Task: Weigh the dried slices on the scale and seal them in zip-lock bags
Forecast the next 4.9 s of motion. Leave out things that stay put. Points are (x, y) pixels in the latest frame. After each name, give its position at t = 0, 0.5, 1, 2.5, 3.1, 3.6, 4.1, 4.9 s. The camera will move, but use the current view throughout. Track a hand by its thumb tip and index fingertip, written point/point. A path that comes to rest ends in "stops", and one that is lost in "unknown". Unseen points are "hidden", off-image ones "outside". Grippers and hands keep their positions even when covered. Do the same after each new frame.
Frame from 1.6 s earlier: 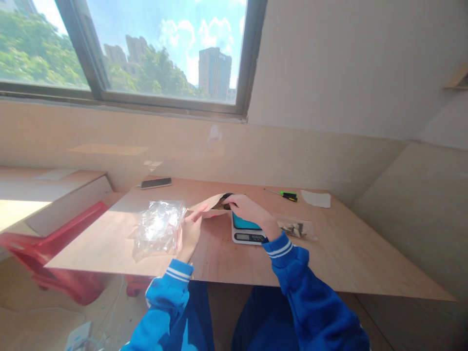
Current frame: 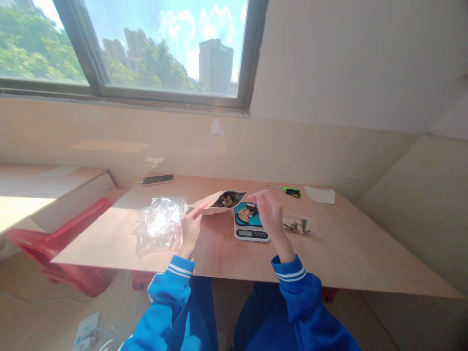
brown paper pouch with red label: (219, 203) (210, 207) (210, 208) (212, 206) (212, 207) (216, 203) stops
right hand: (253, 197)/(245, 201) (216, 212)/(210, 211) (219, 216)/(213, 213) (228, 208)/(216, 211) (228, 211)/(222, 212) (244, 195)/(240, 192) (242, 200)/(243, 202) (255, 189)/(249, 189)

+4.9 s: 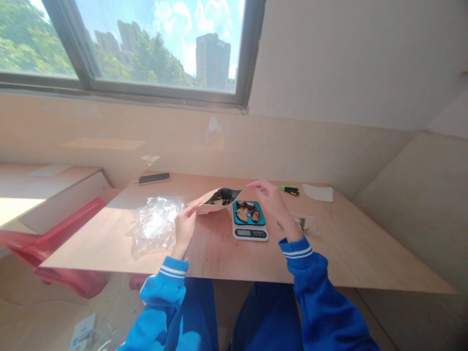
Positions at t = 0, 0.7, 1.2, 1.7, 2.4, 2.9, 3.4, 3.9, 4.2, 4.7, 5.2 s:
brown paper pouch with red label: (214, 201) (212, 203) (212, 194) (211, 187) stops
clear zip-lock bag: hidden hidden hidden hidden (168, 213) (231, 218) (218, 223) (218, 228) (226, 231) (217, 220) (216, 220)
right hand: (254, 188)/(248, 188) (238, 197)/(229, 201) (284, 220)/(277, 219) (303, 240)/(300, 236) (289, 239)/(283, 238) (238, 237)/(231, 234) (233, 247)/(220, 254) (235, 247)/(224, 257) (247, 239)/(236, 244) (237, 214)/(250, 204) (246, 215)/(248, 210)

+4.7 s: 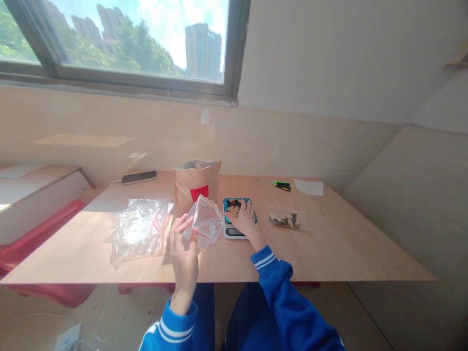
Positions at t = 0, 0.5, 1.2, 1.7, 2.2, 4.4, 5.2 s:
clear zip-lock bag: (204, 221) (204, 221) (205, 225) (205, 226) (207, 229) (204, 235) (199, 230)
bunch of dried slices: (236, 208) (238, 210) (241, 209) (242, 207) (210, 226) (202, 232) (200, 229)
left hand: (195, 230)/(193, 220) (196, 231)/(190, 224) (197, 233)/(193, 225) (198, 233)/(194, 227) (199, 232)/(195, 228) (203, 238)/(195, 233) (188, 238)/(181, 232)
right hand: (228, 213)/(242, 201) (237, 213)/(239, 208) (245, 208)/(243, 210) (245, 204)/(243, 205) (220, 211)/(216, 210) (200, 221)/(197, 219) (230, 205)/(228, 201)

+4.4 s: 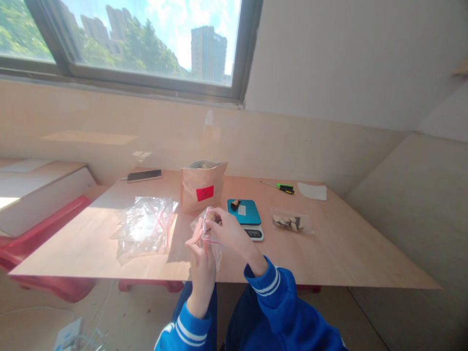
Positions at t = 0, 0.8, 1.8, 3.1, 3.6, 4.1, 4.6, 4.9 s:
clear zip-lock bag: (210, 234) (205, 229) (221, 246) (227, 238) (221, 252) (222, 240) (212, 245) (214, 247)
bunch of dried slices: (208, 231) (206, 228) (225, 246) (225, 242) (224, 257) (224, 245) (214, 254) (217, 256)
left hand: (210, 237)/(202, 232) (194, 237)/(187, 231) (201, 235)/(203, 231) (202, 240)/(203, 237) (203, 245)/(208, 241) (207, 241)/(208, 233) (199, 239)/(200, 237) (189, 239)/(191, 237)
right hand: (207, 221)/(204, 218) (235, 206)/(233, 202) (232, 224)/(227, 231) (251, 218)/(248, 226) (210, 237)/(200, 237) (224, 217)/(220, 219) (216, 241)/(218, 230) (222, 234)/(223, 233)

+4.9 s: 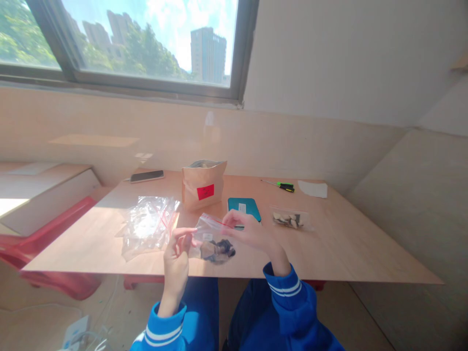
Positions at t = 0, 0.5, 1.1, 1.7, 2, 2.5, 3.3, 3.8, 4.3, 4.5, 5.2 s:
clear zip-lock bag: (214, 242) (196, 240) (218, 244) (222, 245) (223, 245) (222, 244) (221, 248) (221, 250) stops
bunch of dried slices: (217, 251) (200, 247) (227, 250) (229, 253) (230, 252) (228, 251) (224, 254) (225, 256) stops
left hand: (190, 235)/(192, 233) (174, 232)/(169, 233) (189, 232)/(191, 231) (194, 230)/(196, 231) (196, 230)/(197, 232) (196, 230)/(196, 232) (198, 235)/(197, 234) (202, 235)/(201, 234) (199, 234)/(199, 233) (200, 234)/(199, 234) (200, 238)/(202, 235)
right hand: (222, 229)/(222, 229) (223, 229)/(223, 215) (245, 224)/(240, 230) (248, 230)/(242, 233) (250, 232)/(245, 233) (250, 233)/(245, 235) (239, 235)/(238, 234) (239, 234)/(235, 233) (239, 238)/(238, 240) (241, 239)/(240, 242) (236, 241)/(234, 239)

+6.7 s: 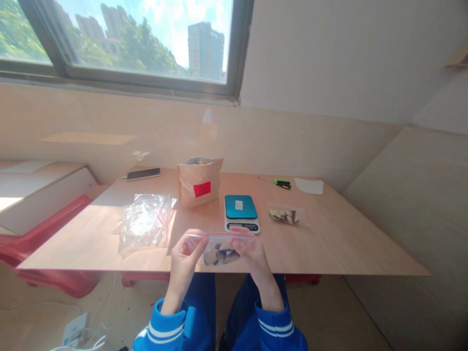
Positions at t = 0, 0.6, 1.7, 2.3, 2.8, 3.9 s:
clear zip-lock bag: (219, 250) (220, 251) (225, 255) (219, 257) (211, 258) (287, 220)
bunch of dried slices: (222, 256) (221, 256) (226, 259) (219, 260) (212, 262) (290, 224)
left hand: (206, 238)/(204, 237) (215, 242)/(213, 241) (221, 245)/(221, 248) (208, 241)/(214, 243) (187, 238)/(197, 244) (201, 234)/(210, 237)
right hand: (232, 241)/(230, 231) (229, 240)/(229, 242) (233, 238)/(230, 249) (226, 242)/(224, 250) (225, 241)/(220, 249) (298, 207)/(312, 206)

